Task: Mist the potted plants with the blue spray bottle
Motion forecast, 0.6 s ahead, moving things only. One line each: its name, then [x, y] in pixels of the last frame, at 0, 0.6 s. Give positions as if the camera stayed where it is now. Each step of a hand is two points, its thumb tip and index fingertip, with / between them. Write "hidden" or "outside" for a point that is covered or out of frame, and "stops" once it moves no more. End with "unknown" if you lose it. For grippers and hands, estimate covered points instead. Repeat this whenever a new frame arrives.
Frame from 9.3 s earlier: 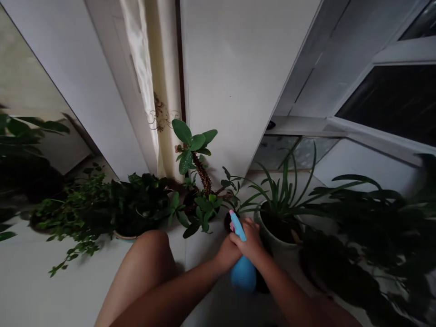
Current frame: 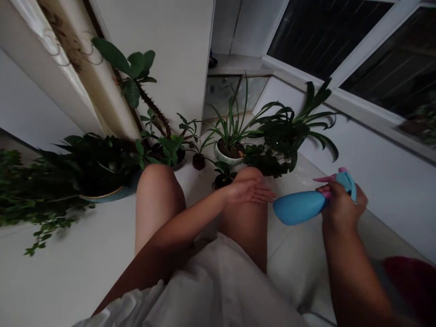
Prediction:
blue spray bottle with pink trigger: [304, 205] [211, 189]
left hand: [259, 179]/[272, 191] [194, 189]/[218, 186]
right hand: [328, 182]/[333, 178] [209, 157]/[207, 145]

